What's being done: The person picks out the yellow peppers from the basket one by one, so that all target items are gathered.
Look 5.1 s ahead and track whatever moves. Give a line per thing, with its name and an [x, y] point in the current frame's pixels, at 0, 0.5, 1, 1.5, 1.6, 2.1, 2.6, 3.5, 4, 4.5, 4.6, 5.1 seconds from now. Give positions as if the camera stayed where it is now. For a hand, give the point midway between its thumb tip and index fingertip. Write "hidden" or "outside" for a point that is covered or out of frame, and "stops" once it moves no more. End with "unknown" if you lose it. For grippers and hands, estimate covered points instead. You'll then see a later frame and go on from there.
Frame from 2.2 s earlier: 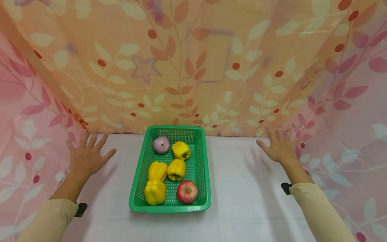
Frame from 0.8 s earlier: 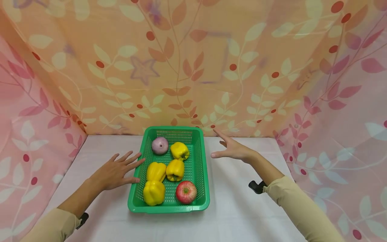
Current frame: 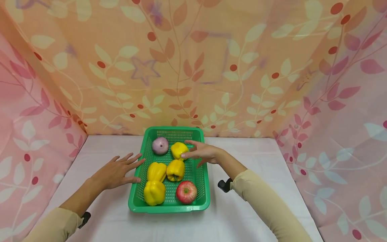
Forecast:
yellow bell pepper: [175, 171] [175, 171] [175, 171] [174, 173] [174, 173] [183, 162] [211, 146] [253, 149] [255, 155] stops
right hand: [182, 148] [171, 157] [167, 163] [167, 170] [167, 169] [177, 158] [207, 143] [252, 144] [256, 150] [256, 150] [257, 149] [250, 136]

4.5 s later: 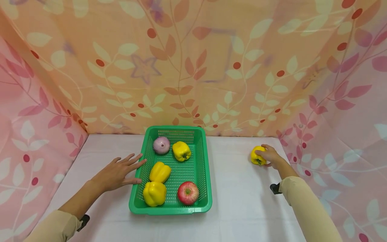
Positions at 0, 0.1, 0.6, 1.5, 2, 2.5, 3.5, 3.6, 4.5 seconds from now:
yellow bell pepper: [181, 151] [181, 151] [181, 151] [181, 151] [181, 151] [181, 151] [177, 149] [178, 149] [188, 136]
right hand: [259, 150] [260, 149] [253, 136] [197, 128] [183, 133] [180, 136] [177, 145] [177, 145] [189, 130]

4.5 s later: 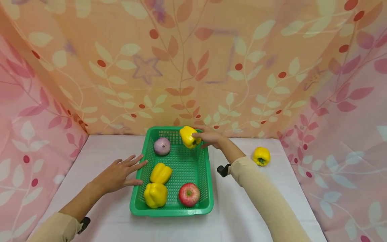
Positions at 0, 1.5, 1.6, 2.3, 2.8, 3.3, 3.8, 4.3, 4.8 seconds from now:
yellow bell pepper: [190, 137] [229, 148] [230, 148] [231, 151] stops
right hand: [190, 131] [232, 142] [232, 143] [235, 146] [235, 134] [212, 131] [186, 145] [166, 167] [151, 185]

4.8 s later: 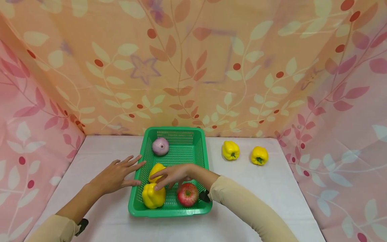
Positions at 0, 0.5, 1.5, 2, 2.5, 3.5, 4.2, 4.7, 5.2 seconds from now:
yellow bell pepper: [154, 196] [152, 196] [152, 196] [151, 196] [158, 191] [212, 157] [246, 166] [255, 169] [257, 169]
right hand: [150, 185] [146, 190] [144, 191] [143, 190] [148, 183] [213, 147] [250, 156] [259, 160] [262, 161]

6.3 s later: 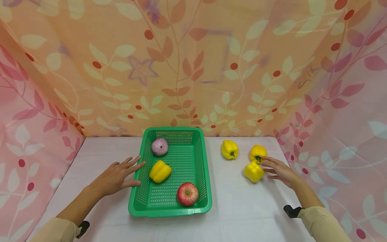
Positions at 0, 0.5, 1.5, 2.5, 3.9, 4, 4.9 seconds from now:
yellow bell pepper: [160, 171] [160, 171] [160, 171] [160, 171] [157, 172] [157, 172] [166, 163]
right hand: [263, 160] [257, 139] [190, 134] [161, 159] [156, 172] [156, 171] [164, 162]

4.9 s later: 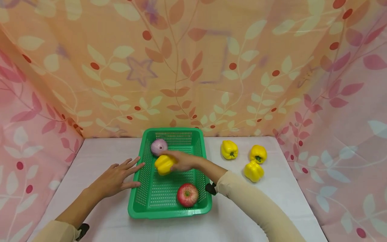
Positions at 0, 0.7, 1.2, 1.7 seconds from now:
yellow bell pepper: [165, 164] [199, 155] [223, 156] [229, 163]
right hand: [163, 163] [200, 153] [223, 155] [230, 162]

